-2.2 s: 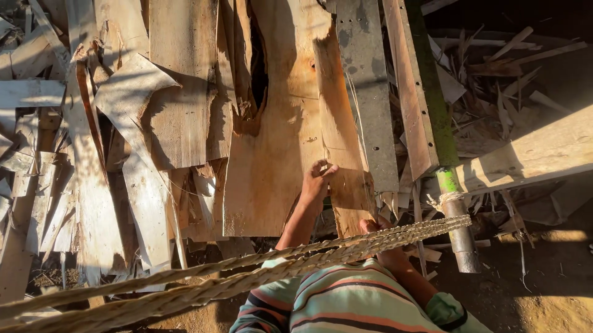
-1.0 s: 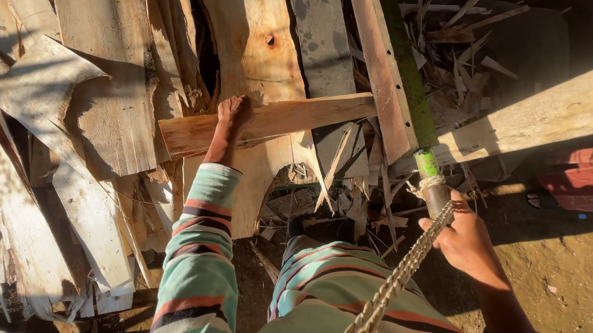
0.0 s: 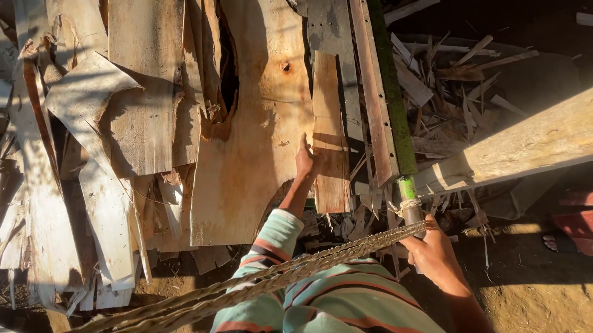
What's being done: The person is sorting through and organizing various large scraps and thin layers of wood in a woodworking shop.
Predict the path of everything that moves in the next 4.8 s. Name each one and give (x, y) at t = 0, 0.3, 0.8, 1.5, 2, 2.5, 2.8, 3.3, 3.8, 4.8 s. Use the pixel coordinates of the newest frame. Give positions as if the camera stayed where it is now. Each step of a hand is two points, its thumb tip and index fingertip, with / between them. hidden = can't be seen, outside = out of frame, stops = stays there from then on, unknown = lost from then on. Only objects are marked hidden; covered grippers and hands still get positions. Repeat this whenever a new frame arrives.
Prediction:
narrow wood veneer strip: (329, 132) (331, 142) (339, 142) (345, 115) (347, 99) (344, 100) (313, 108) (307, 136) (314, 164) (302, 161)
green cutter lever with blade: (386, 111) (384, 110) (385, 111) (385, 99) (382, 98) (369, 105) (370, 110) (373, 116) (385, 119) (385, 119)
left hand: (320, 157)/(302, 134) (326, 169)/(318, 141) (360, 185)/(331, 160) (345, 156)/(336, 147) (343, 139)/(334, 130) (339, 134)/(333, 130) (320, 149)/(314, 142) (316, 180)/(300, 172) (316, 206)/(317, 207) (308, 196)/(303, 200)
right hand: (399, 233)/(409, 224) (411, 230)/(409, 210) (359, 225)/(357, 213) (406, 232)/(413, 204) (404, 224)/(416, 197) (382, 222)/(392, 206) (391, 230)/(402, 210) (397, 232)/(399, 216) (357, 223)/(351, 222) (358, 239)/(356, 235)

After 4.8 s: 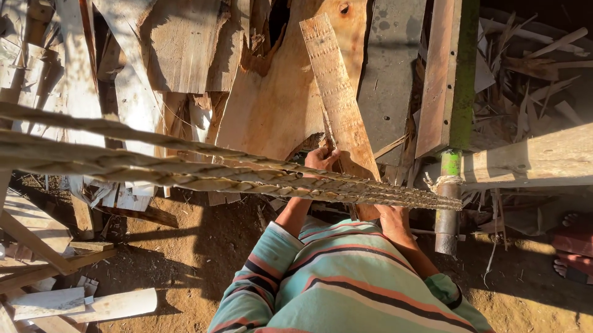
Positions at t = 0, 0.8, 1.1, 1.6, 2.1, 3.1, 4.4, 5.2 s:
narrow wood veneer strip: (342, 116) (344, 114) (364, 118) (339, 121) (377, 103) (398, 64) (400, 56) (374, 82)
green cutter lever with blade: (450, 81) (450, 81) (450, 81) (450, 81) (450, 81) (439, 68) (434, 67) (442, 70)
left hand: (340, 151)/(332, 155) (310, 124)/(330, 122) (362, 156)/(368, 152) (333, 175)/(331, 166) (363, 160)/(360, 154) (392, 110)/(385, 80) (390, 103)/(387, 74) (364, 133)/(352, 101)
right hand: (380, 206)/(378, 202) (377, 217)/(369, 207) (374, 200)/(362, 202) (359, 175)/(362, 168) (406, 208)/(403, 201) (419, 205)/(446, 180) (419, 209)/(431, 192) (416, 207)/(421, 200)

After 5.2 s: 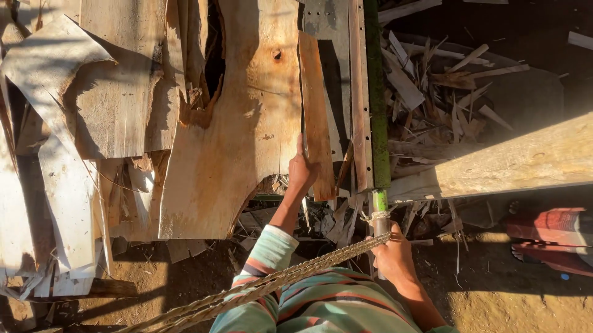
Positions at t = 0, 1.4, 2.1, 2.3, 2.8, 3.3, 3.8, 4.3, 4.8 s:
narrow wood veneer strip: (316, 116) (245, 153) (91, 259) outside hidden hidden hidden hidden hidden
large knotted veneer sheet: (252, 104) (252, 104) (252, 104) (252, 104) (235, 109) (228, 138) (251, 146) (265, 124) (229, 120)
green cutter lever with blade: (370, 116) (327, 166) stops
left hand: (313, 167)/(297, 135) (272, 191)/(270, 183) (146, 279)/(134, 262) outside (151, 233)/(129, 219) (152, 266)/(143, 270) (181, 330)/(181, 313) (219, 251)/(237, 233) (203, 209)/(206, 200)
right hand: (371, 239)/(375, 229) (367, 249)/(369, 241) (294, 226)/(296, 222) (288, 231)/(291, 227) (282, 248)/(282, 243) (290, 247)/(292, 237) (211, 256)/(227, 224) (237, 244)/(250, 238) (294, 220)/(294, 199)

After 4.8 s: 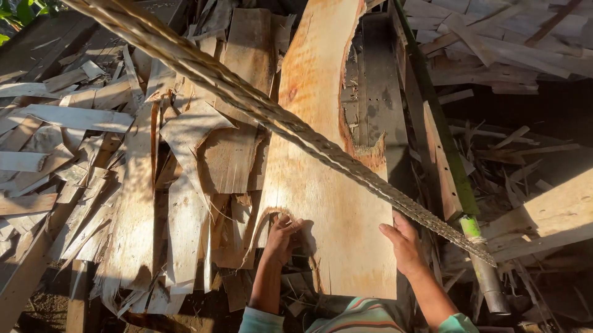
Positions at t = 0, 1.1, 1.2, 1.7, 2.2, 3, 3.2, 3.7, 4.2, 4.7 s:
large knotted veneer sheet: (317, 162) (322, 181) (322, 182) (309, 173) (308, 170) (300, 163) (299, 160) (297, 168) (292, 164) (290, 163)
left hand: (304, 218)/(302, 215) (322, 248)/(310, 252) (321, 245)/(311, 247) (301, 237)/(292, 237) (304, 237)/(297, 232) (293, 243)/(276, 228) (299, 245)/(266, 229) (353, 258)/(339, 226) (345, 257)/(339, 228) (344, 256)/(335, 229)
right hand: (383, 226)/(379, 213) (353, 196)/(357, 185) (352, 195)/(355, 184) (352, 198)/(360, 187) (344, 205)/(356, 203) (351, 187)/(361, 169) (354, 187)/(366, 170) (353, 213)/(349, 190) (356, 195)/(341, 190) (344, 203)/(339, 198)

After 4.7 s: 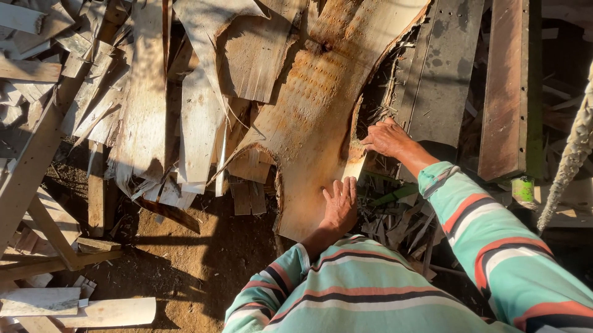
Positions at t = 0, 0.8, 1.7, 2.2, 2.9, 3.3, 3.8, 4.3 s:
large knotted veneer sheet: (315, 97) (310, 100) (316, 97) (328, 101) (390, 130) (387, 130) (407, 118) (413, 123)
green cutter lever with blade: (514, 97) (514, 97) (514, 97) (514, 97) (514, 97) (514, 97) (514, 97) (592, 72)
left hand: (353, 205)/(351, 177) (354, 206)/(351, 180) (307, 189)/(295, 170) (302, 189)/(298, 183) (343, 186)/(333, 175) (326, 183)/(324, 184) (343, 172)/(344, 166) (369, 178)/(367, 160)
right hand: (367, 151)/(362, 145) (346, 143)/(356, 140) (362, 168)/(368, 156) (355, 203)/(359, 190) (440, 239)/(443, 226) (448, 240)/(456, 225) (466, 246)/(464, 232) (513, 232)/(488, 224)

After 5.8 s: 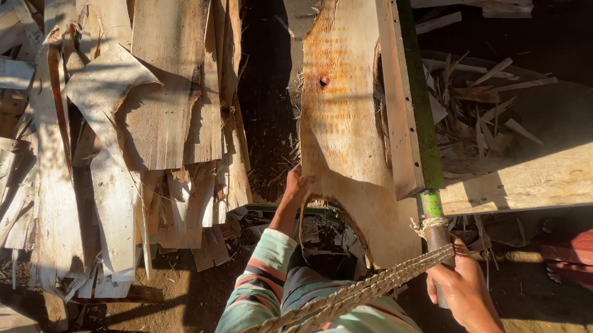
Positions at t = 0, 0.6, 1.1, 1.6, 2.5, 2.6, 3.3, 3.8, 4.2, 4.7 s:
large knotted veneer sheet: (346, 120) (342, 108) (340, 105) (335, 110) (326, 109) (325, 108) (345, 98) (347, 104) (346, 93) (343, 89)
green cutter lever with blade: (410, 111) (394, 114) (390, 116) (397, 120) (406, 109) (408, 107) (415, 111) (413, 111) (405, 113) (388, 116)
left hand: (317, 177)/(310, 161) (315, 167)/(305, 153) (315, 164)/(302, 149) (312, 168)/(303, 155) (353, 210)/(338, 176) (349, 203)/(336, 175) (307, 186)/(305, 162) (315, 195)/(306, 170) (317, 184)/(309, 158) (313, 180)/(306, 153)
right hand: (423, 260)/(425, 246) (400, 256)/(408, 249) (391, 259)/(400, 251) (402, 257)/(409, 256) (402, 245)/(409, 245) (401, 245)/(409, 242) (406, 245)/(414, 247) (408, 250)/(418, 238) (404, 252)/(417, 236) (383, 249)/(394, 239)

